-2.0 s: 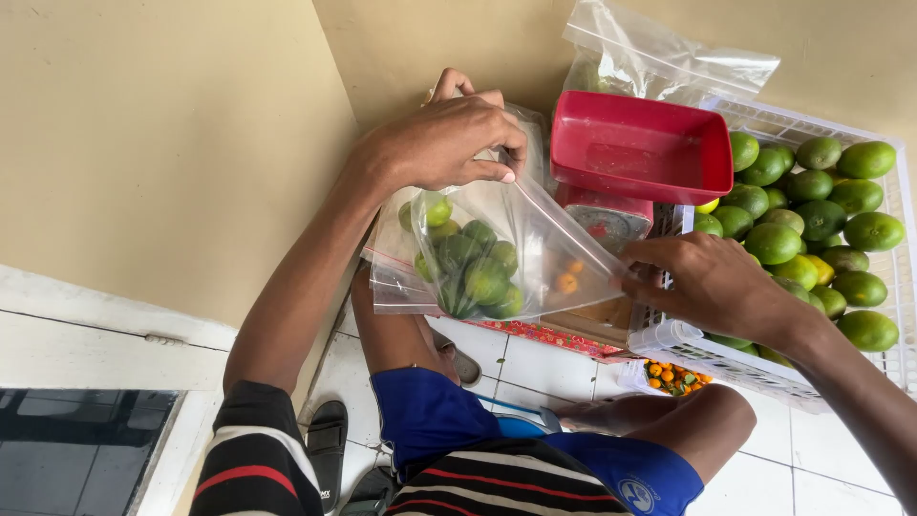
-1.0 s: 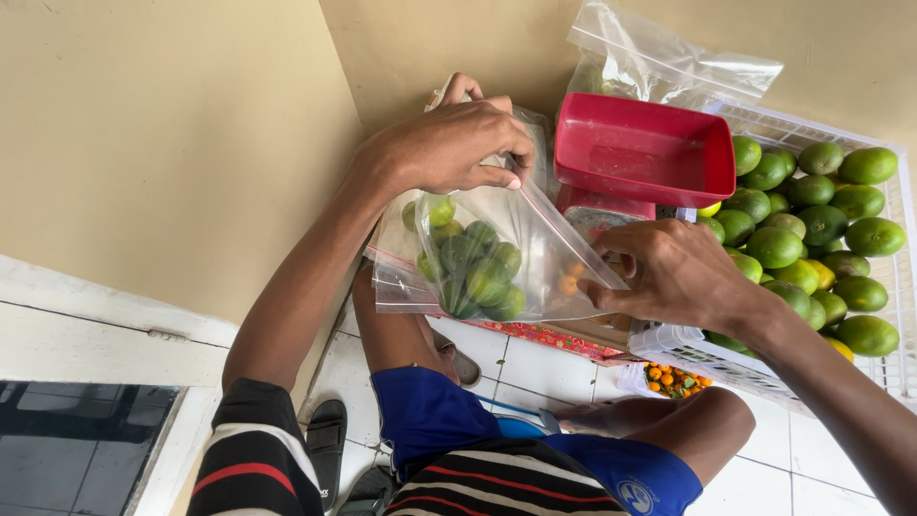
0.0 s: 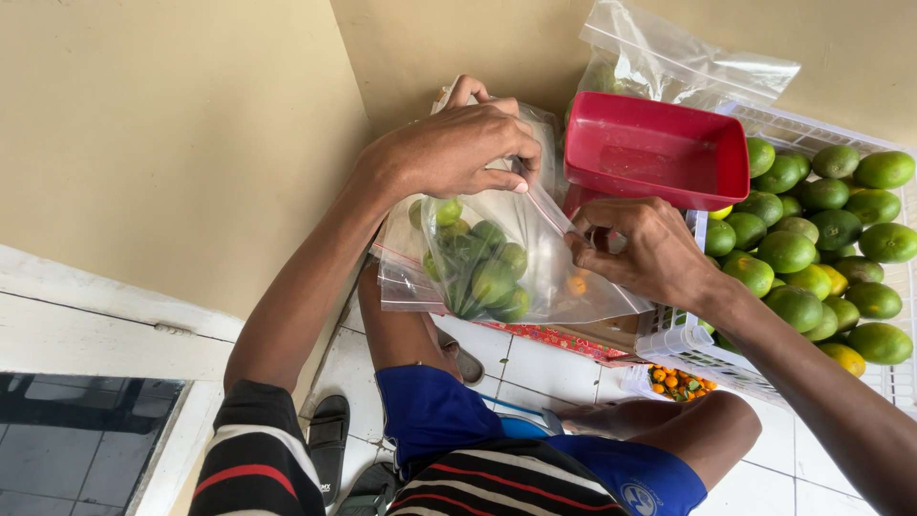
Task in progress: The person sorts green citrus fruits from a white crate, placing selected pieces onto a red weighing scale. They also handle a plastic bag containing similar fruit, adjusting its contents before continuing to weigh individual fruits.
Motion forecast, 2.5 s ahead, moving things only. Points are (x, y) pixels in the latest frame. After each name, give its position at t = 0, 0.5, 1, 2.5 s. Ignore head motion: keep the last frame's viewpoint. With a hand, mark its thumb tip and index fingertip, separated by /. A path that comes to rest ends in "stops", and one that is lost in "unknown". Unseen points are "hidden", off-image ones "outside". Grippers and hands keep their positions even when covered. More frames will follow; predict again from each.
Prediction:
left hand: (523, 192)/(515, 190) (527, 194)/(517, 192) (536, 201)/(527, 191) (493, 157)/(489, 155)
right hand: (576, 240)/(584, 250) (562, 234)/(568, 231) (557, 212)/(563, 219) (523, 248)/(566, 221)

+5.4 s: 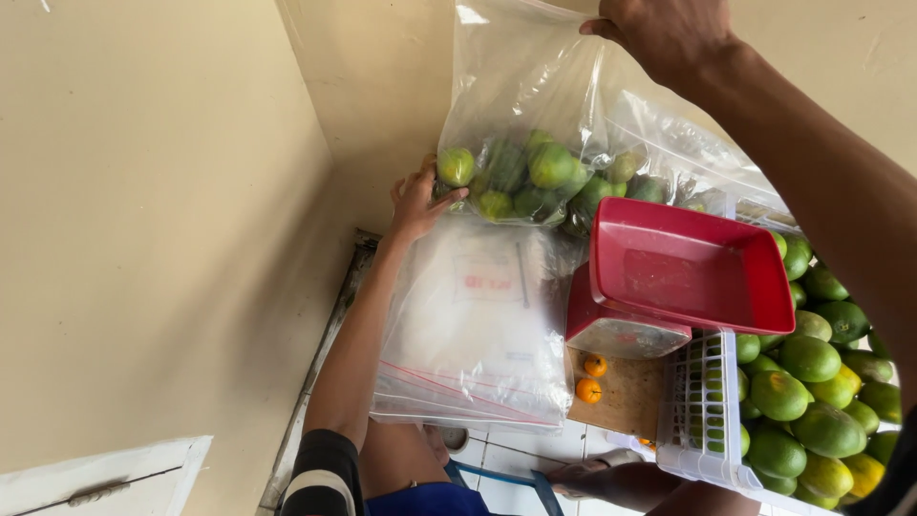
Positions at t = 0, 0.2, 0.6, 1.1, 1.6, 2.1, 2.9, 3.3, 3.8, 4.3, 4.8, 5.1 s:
clear zip bag of green citrus: (523, 132) (520, 132) (518, 129) (506, 130) (513, 133) (502, 126) stops
yellow-green citrus fruit: hidden hidden hidden hidden hidden hidden (808, 375) (811, 374) (888, 370) outside (822, 397) (850, 413)
olive-green citrus fruit: hidden hidden hidden hidden hidden hidden (887, 396) (887, 396) (892, 395) (906, 407) (869, 432) (893, 457)
left hand: (467, 192)/(447, 171) (471, 192)/(437, 153) (472, 190)/(457, 148) (499, 202)/(484, 152) (505, 207)/(484, 153) (532, 249)/(514, 210) (815, 386)/(824, 364) (806, 391)/(825, 360) (889, 388)/(883, 343) outside (830, 399)/(816, 376) (869, 435)/(843, 371)

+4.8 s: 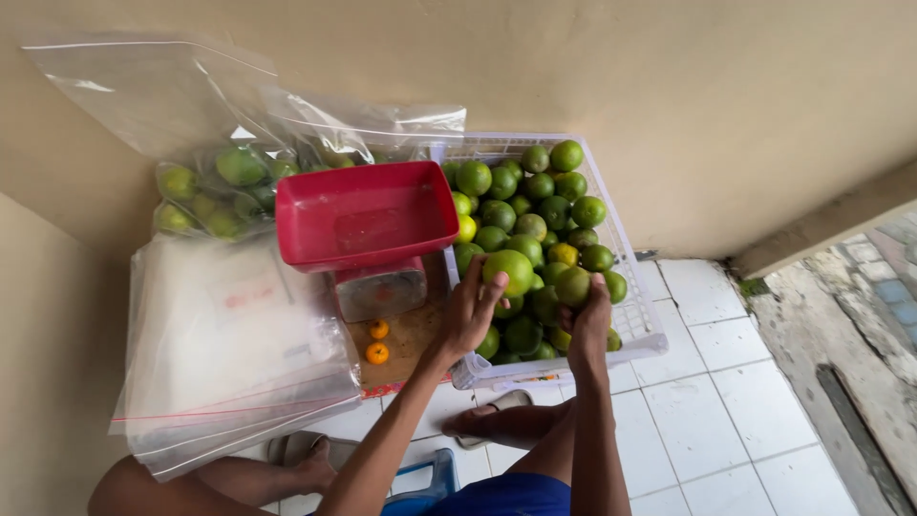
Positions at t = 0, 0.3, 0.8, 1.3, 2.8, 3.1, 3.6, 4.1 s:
olive-green citrus fruit: (573, 285) (589, 296) (602, 286) (588, 281) (577, 282) (564, 281) (586, 277) (552, 264)
left hand: (502, 271)/(508, 258) (521, 286)/(508, 246) (534, 302)/(520, 248) (521, 270)/(514, 237) (531, 290)/(517, 246) (527, 301)/(518, 256) (507, 276)/(501, 259) (530, 291)/(504, 250)
right hand: (600, 271)/(574, 278) (638, 287)/(581, 302) (612, 284)/(618, 277) (565, 287)/(612, 271) (554, 289)/(591, 265) (551, 279)/(583, 279) (608, 274)/(592, 273) (545, 277)/(561, 247)

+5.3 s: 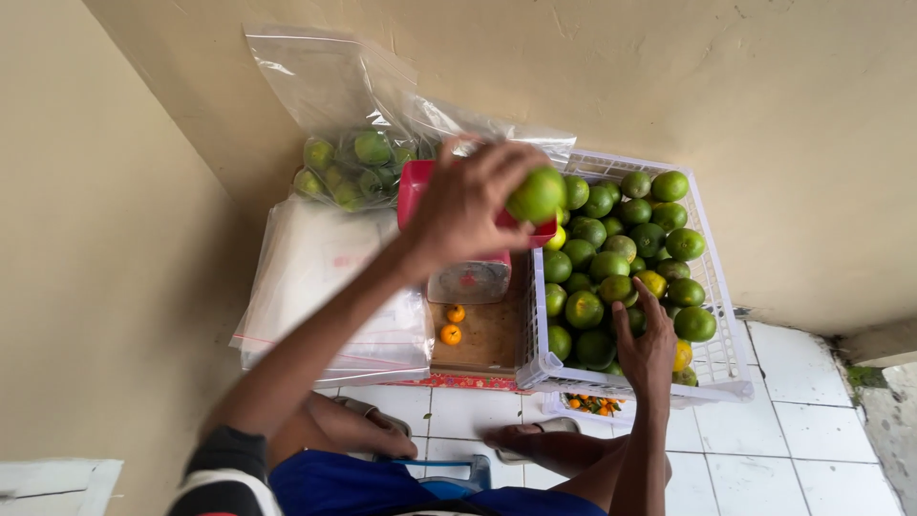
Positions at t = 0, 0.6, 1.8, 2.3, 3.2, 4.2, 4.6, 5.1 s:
yellow-green citrus fruit: (534, 193) (433, 181) (443, 192) stops
olive-green citrus fruit: (616, 290) (615, 289) (617, 291) (617, 289) (643, 260) stops
green citrus fruit with yellow patch: (583, 310) (583, 310) (583, 310) (583, 310) (591, 309) (619, 274) (639, 255) (673, 264)
left hand: (523, 228)/(547, 164) (430, 207)/(433, 166) (438, 216)/(452, 175) (442, 215)/(459, 172) (583, 331)/(596, 294) (609, 292)/(627, 255) (629, 274)/(650, 238) (670, 272)/(679, 237)
right hand: (615, 304)/(635, 279) (614, 306)/(634, 280) (612, 305)/(636, 278) (613, 305)/(637, 278) (666, 307)/(689, 283) (619, 260)/(636, 247) (691, 306)/(740, 282) (685, 314)/(732, 295)

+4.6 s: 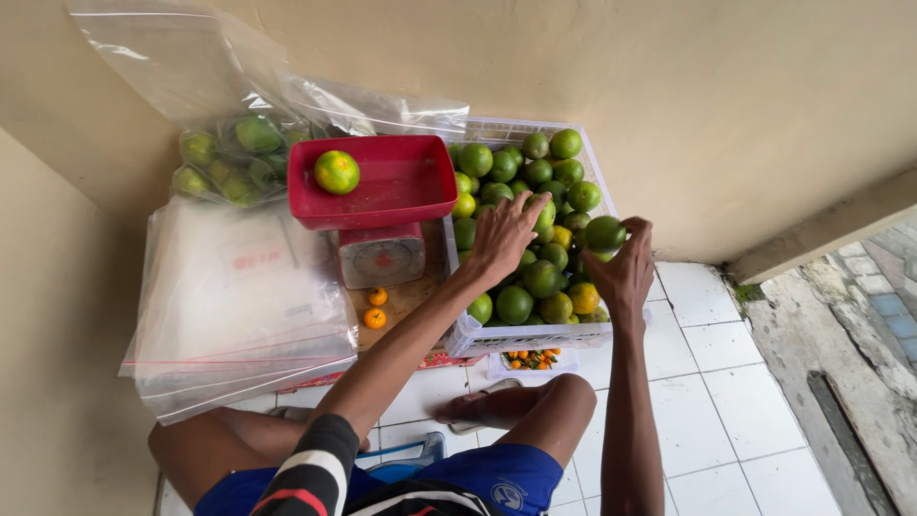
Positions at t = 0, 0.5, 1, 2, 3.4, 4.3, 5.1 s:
green citrus fruit with yellow patch: (539, 214) (570, 219) (559, 211) stops
green citrus fruit: (605, 235) (599, 250) (608, 264) (576, 258) (564, 268) (567, 246) (580, 267)
dark green citrus fruit: hidden hidden hidden (529, 238) (524, 229) (521, 227) (514, 226)
left hand: (533, 234)/(546, 196) (570, 226)/(573, 193) (502, 231)/(497, 211) (547, 253)/(534, 215) (538, 244)/(519, 210) (537, 244)/(513, 206) (507, 223)/(510, 210)
right hand: (588, 254)/(625, 225) (583, 263)/(620, 239) (625, 261)/(616, 256) (612, 249)/(567, 261) (572, 264)/(573, 259) (549, 257)/(602, 233) (609, 262)/(581, 267)

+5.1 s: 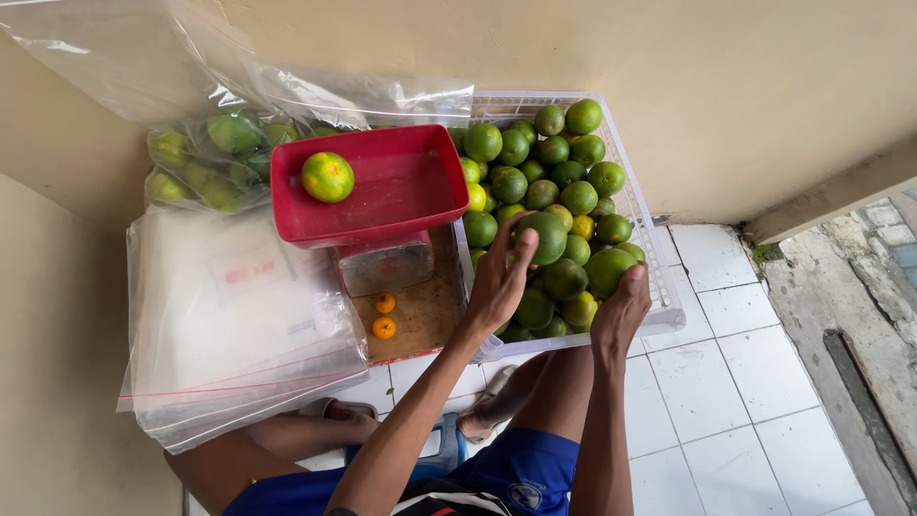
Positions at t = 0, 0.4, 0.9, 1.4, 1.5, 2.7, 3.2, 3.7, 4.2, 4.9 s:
green citrus fruit: (610, 272) (620, 259) (596, 253) (586, 257) (586, 258) (583, 261) (582, 258) (610, 272) (639, 275) (615, 279)
dark green citrus fruit: (539, 238) (538, 249) (556, 245) (536, 229) (499, 203) (381, 169) stops
left hand: (532, 238)/(531, 215) (514, 233)/(542, 263) (565, 275)/(533, 212) (538, 270)/(523, 194) (494, 248)/(484, 175) (376, 197)/(381, 149) (426, 187)/(436, 148) (538, 316)/(547, 271) (502, 305)/(501, 306) (574, 278)/(573, 213)
right hand: (645, 269)/(610, 269) (620, 261)/(637, 247) (572, 270)/(625, 240) (569, 273)/(607, 241) (567, 273)/(605, 241) (565, 278)/(599, 243) (565, 274)/(607, 240) (650, 272)/(614, 265) (680, 282)/(649, 266) (673, 269)/(614, 260)

